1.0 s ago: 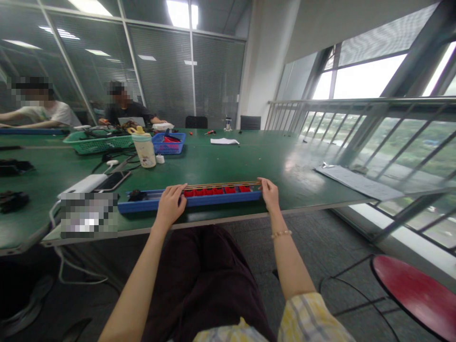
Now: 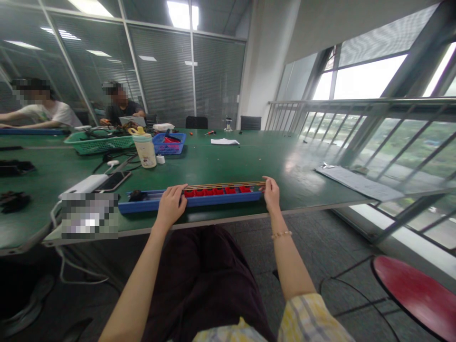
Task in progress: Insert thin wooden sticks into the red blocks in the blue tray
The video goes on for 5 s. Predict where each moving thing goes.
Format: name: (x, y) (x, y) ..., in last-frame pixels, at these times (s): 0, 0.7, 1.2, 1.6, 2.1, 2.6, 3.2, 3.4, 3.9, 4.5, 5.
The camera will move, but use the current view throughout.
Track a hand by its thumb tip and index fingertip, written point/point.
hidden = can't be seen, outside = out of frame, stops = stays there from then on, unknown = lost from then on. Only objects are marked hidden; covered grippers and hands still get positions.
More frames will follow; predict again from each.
thin wooden stick: (226, 182) (225, 182) (223, 183) (222, 183) (224, 183) (227, 183) (235, 182) (235, 182) (238, 180) (258, 178) (252, 178)
right hand: (269, 179)/(263, 177) (268, 179)/(262, 179) (266, 179)/(258, 180) (263, 179)/(257, 181) (266, 179)/(259, 181) (270, 180)/(264, 179) (272, 183)/(273, 180) (269, 183)/(274, 180) (273, 182)/(279, 183) (283, 184)/(287, 189) (267, 185)/(270, 182)

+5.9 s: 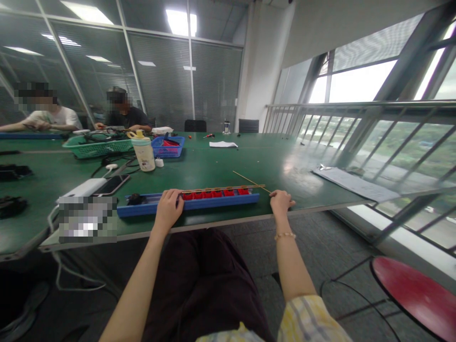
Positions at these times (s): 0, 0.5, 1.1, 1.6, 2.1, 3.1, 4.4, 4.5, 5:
thin wooden stick: (224, 188) (224, 188) (224, 189) (224, 188) (230, 188) (238, 188) (243, 188) (243, 188) (253, 188)
right hand: (276, 197)/(270, 197) (273, 187)/(269, 184) (263, 184)/(262, 185) (262, 186)/(261, 184) (267, 185)/(266, 183) (275, 183)/(276, 186) (267, 185)/(267, 186) (265, 186)/(265, 187) (278, 181)/(277, 186)

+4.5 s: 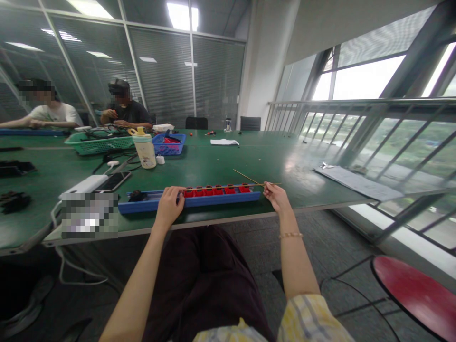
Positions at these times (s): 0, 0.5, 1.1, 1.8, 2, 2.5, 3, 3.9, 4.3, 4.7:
thin wooden stick: (244, 185) (254, 185) (255, 185) (264, 185) (270, 185) (276, 183) (278, 185) (276, 181) stops
left hand: (182, 195)/(186, 192) (182, 195)/(186, 192) (182, 195)/(186, 192) (182, 195)/(186, 192) (183, 195)/(186, 192) (183, 195)/(186, 192) (183, 195)/(187, 191) (183, 195)/(187, 191) (183, 195)/(187, 191) (193, 198)/(187, 192)
right hand: (266, 184)/(266, 185) (279, 179)/(278, 184) (268, 183)/(270, 184) (276, 179)/(280, 185) (280, 179)/(285, 184) (289, 179)/(284, 183) (289, 180)/(281, 183) (283, 179)/(276, 180) (282, 179)/(286, 183) (302, 185)/(278, 181)

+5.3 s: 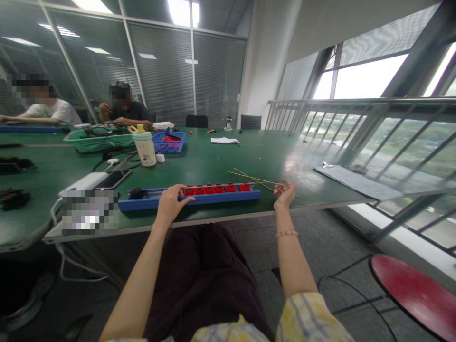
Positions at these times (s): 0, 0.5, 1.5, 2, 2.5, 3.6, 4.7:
thin wooden stick: (263, 181) (262, 181) (248, 180) (254, 182) stops
left hand: (195, 198)/(186, 190) (192, 197)/(184, 190) (188, 192)/(183, 191) (188, 191)/(184, 191) (187, 190)/(184, 191) (182, 189)/(181, 191) (181, 190)/(182, 190)
right hand: (297, 183)/(282, 180) (297, 183)/(284, 182) (266, 187)/(266, 189) (271, 190)/(271, 192) (274, 194)/(274, 191) (260, 182)/(257, 184) unknown

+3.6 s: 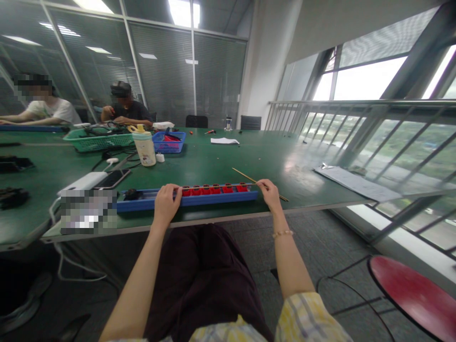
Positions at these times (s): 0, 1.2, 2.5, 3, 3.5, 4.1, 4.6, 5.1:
thin wooden stick: (217, 185) hidden (250, 180) (254, 183) stops

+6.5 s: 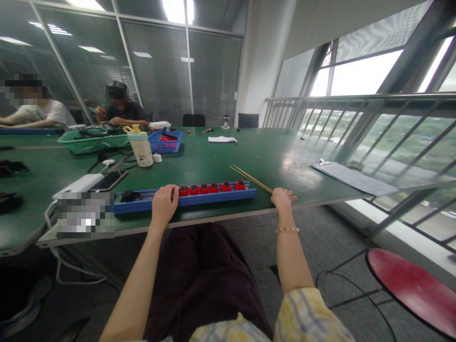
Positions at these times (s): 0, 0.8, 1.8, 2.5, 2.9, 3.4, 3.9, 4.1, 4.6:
thin wooden stick: (256, 180) (257, 180) (255, 177) (222, 164) (219, 170) (219, 170) (223, 164) (226, 161) (228, 161)
thin wooden stick: (254, 181) (252, 181) (253, 178) (219, 170) (216, 176) (217, 177) (218, 175) (220, 170) (221, 170)
thin wooden stick: (253, 181) (252, 181) (252, 178) (217, 175) (214, 182) stops
left hand: (178, 189)/(179, 191) (178, 189)/(178, 191) (178, 190)/(178, 191) (173, 188)/(172, 182) (172, 190)/(175, 186) (180, 191)/(181, 190) stops
right hand: (278, 195)/(278, 194) (279, 195)/(274, 192) (279, 186)/(275, 188) (259, 179)/(255, 179) (255, 180)/(252, 180) (255, 179)/(252, 180) stops

